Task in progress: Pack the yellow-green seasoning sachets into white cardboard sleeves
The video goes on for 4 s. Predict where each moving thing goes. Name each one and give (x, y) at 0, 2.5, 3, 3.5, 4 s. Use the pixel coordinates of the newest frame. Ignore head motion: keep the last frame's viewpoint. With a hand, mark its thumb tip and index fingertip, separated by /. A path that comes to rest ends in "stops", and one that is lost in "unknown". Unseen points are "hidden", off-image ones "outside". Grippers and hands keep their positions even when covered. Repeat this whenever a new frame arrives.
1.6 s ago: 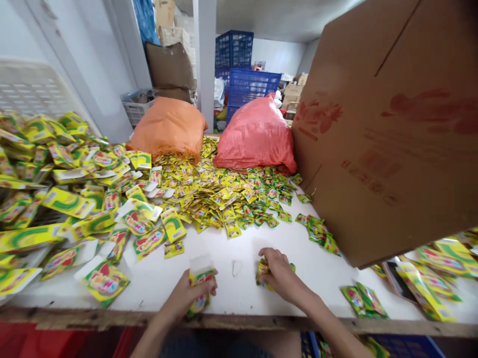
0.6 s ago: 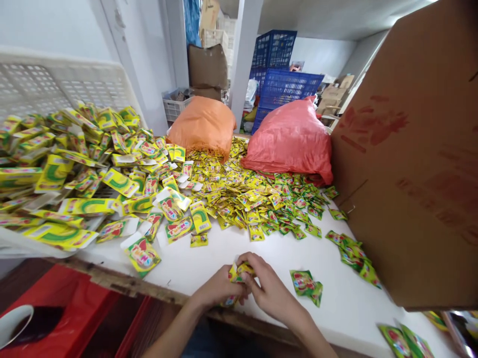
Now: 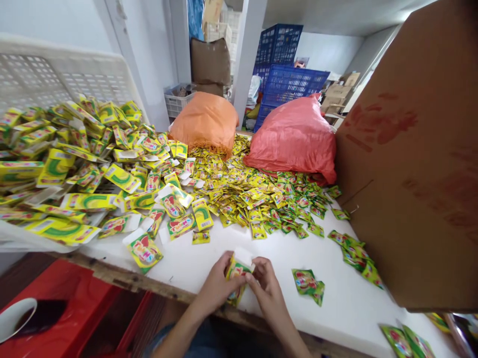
yellow-green cardboard sleeve: (145, 251) (155, 250) (289, 286) (288, 289) (264, 287)
yellow seasoning sachet: (201, 236) (217, 253) (310, 277) (307, 275) (284, 273)
green seasoning sachet: (304, 280) (304, 280) (307, 284) (306, 281) (287, 277)
left hand: (246, 279)/(242, 262) (165, 241)/(157, 236) (293, 290)/(291, 277) (297, 290)/(294, 272) (279, 292)/(277, 281)
right hand: (247, 273)/(246, 265) (231, 246)/(232, 247) (310, 273)/(310, 270) (306, 274)/(303, 271) (286, 272)/(278, 270)

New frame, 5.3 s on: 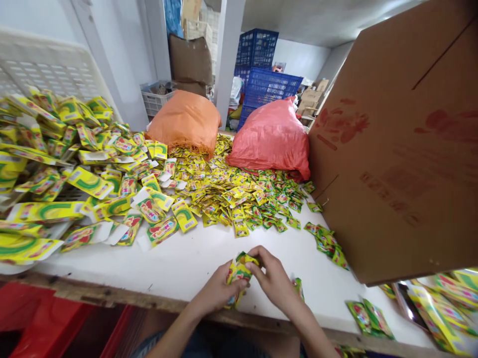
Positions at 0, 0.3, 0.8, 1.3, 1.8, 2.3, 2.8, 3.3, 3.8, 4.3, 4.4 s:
yellow-green cardboard sleeve: (184, 216) (184, 216) (184, 216) (184, 216) (184, 216) (184, 216) (184, 216) (192, 227) (194, 271) (203, 275) (208, 278)
yellow seasoning sachet: hidden hidden hidden hidden hidden hidden hidden hidden (237, 234) (300, 286) (290, 280)
left hand: (249, 281)/(250, 272) (245, 279)/(245, 267) (237, 272)/(232, 265) (232, 270)/(231, 265) (232, 271)/(235, 267) (218, 269)/(221, 266) (218, 273)/(223, 273) (181, 250)/(182, 241) (204, 257)/(203, 249) (215, 260)/(214, 258) (224, 266)/(222, 265)
right hand: (248, 265)/(244, 260) (243, 270)/(240, 270) (244, 266)/(238, 268) (238, 269)/(236, 267) (235, 271)/(233, 268) (317, 286)/(312, 282) (216, 223)/(215, 221) (194, 243)/(194, 237) (236, 241)/(236, 229) (308, 299)/(305, 293) (298, 298)/(295, 289)

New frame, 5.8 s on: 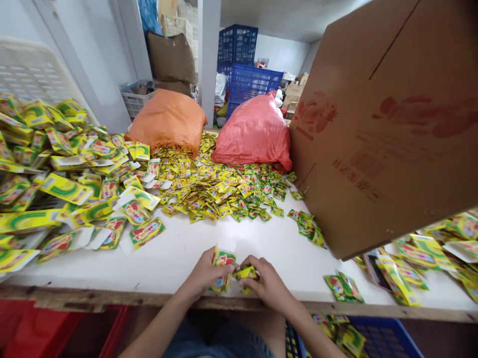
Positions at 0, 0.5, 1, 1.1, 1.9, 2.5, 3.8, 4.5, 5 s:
yellow-green cardboard sleeve: (223, 270) (212, 277) (217, 275) (220, 273) (218, 271) (217, 270) (213, 273) (209, 276) (209, 277)
green seasoning sachet: (247, 276) (254, 288) (232, 257) (234, 256) (227, 257) (223, 259) hidden hidden hidden
yellow seasoning sachet: (245, 272) (251, 290) (228, 255) (229, 254) (220, 254) (217, 256) (210, 263) hidden hidden
left hand: (234, 268)/(230, 258) (227, 275)/(226, 268) (230, 278)/(230, 273) (230, 278)/(230, 274) (227, 274)/(229, 272) (226, 271)/(225, 266) (222, 271)/(220, 267) unknown
right hand: (244, 283)/(242, 272) (250, 297)/(251, 287) (225, 255)/(225, 253) (226, 256)/(225, 256) (224, 253)/(224, 250) (223, 256)/(224, 252) (214, 268)/(214, 264) (218, 266)/(223, 254) (218, 264)/(213, 262)

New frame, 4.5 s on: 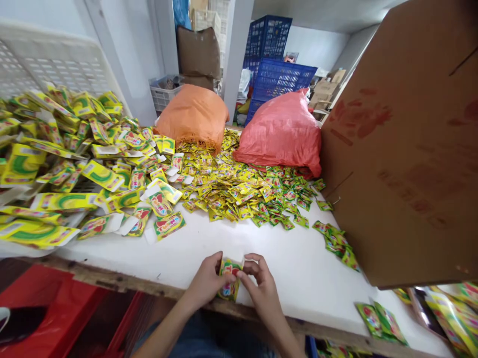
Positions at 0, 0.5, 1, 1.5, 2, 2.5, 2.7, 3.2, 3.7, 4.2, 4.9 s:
yellow-green cardboard sleeve: (169, 224) (169, 224) (169, 224) (169, 224) (169, 224) (174, 226) (208, 265) (200, 260) (205, 264) (204, 265) (208, 269)
bunch of yellow-green sachets: hidden hidden hidden hidden hidden hidden hidden hidden hidden (257, 211) (264, 244)
right hand: (240, 271)/(245, 259) (242, 270)/(235, 266) (243, 267)/(237, 263) (240, 267)/(237, 265) (237, 272)/(233, 268) (313, 299)/(311, 285) (228, 259)/(225, 242) (233, 225)/(230, 217) (266, 243)/(263, 236) (262, 224)/(255, 216) (267, 248)/(269, 245)

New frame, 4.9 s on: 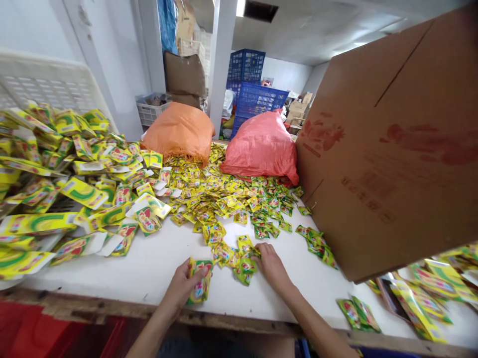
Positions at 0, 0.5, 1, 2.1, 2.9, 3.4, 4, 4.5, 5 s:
yellow-green cardboard sleeve: (199, 281) (211, 289) (209, 287) (206, 287) (205, 288) (205, 287) hidden hidden hidden
yellow-green cardboard sleeve: (148, 220) (148, 220) (148, 220) (148, 220) (148, 220) (148, 220) (153, 218) (173, 268) (183, 276)
bunch of yellow-green sachets: (253, 252) (225, 254) (218, 258) hidden hidden hidden hidden hidden hidden
bunch of yellow-green sachets: hidden hidden hidden hidden hidden hidden (207, 258) (207, 262) (251, 258)
left hand: (209, 266)/(207, 265) (225, 280)/(225, 274) (224, 278)/(225, 272) (209, 271)/(210, 263) (212, 269)/(213, 269) (213, 280)/(216, 270) (161, 216)/(144, 211) (183, 257)/(179, 255) (197, 266)/(193, 265)
right hand: (256, 255)/(257, 252) (223, 256)/(221, 256) (220, 263)/(217, 252) (220, 267)/(218, 263) (219, 272)/(215, 271) (216, 278)/(215, 278) (257, 276)/(255, 273) (209, 263)/(203, 260) (257, 264)/(253, 256)

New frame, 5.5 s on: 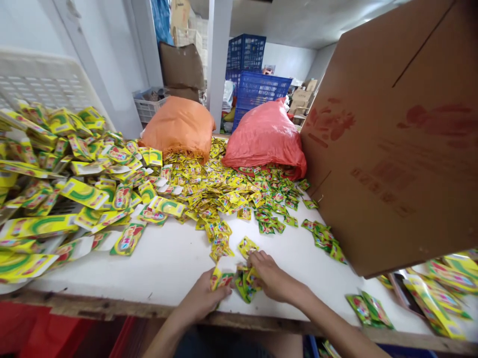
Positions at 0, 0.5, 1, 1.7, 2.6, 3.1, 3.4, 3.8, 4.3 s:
yellow-green cardboard sleeve: (222, 283) (233, 289) (226, 288) (224, 286) (217, 290) (213, 283) (216, 288) (211, 291) (211, 294)
bunch of yellow-green sachets: (251, 275) (250, 294) (246, 261) (229, 269) (222, 275) hidden hidden hidden hidden
left hand: (231, 287)/(232, 276) (240, 297)/(246, 282) (242, 289)/(237, 290) (239, 288)/(236, 293) (234, 287)/(234, 287) (229, 288)/(231, 266) (226, 287)/(225, 270) (215, 277)/(217, 273) (214, 274)/(218, 272)
right hand: (261, 284)/(249, 273) (252, 295)/(249, 288) (251, 262)/(248, 257) (239, 261)/(226, 264) (226, 264)/(226, 262) (226, 278)/(220, 269) (231, 279)/(232, 269) (225, 273)/(219, 269) (221, 275)/(219, 272)

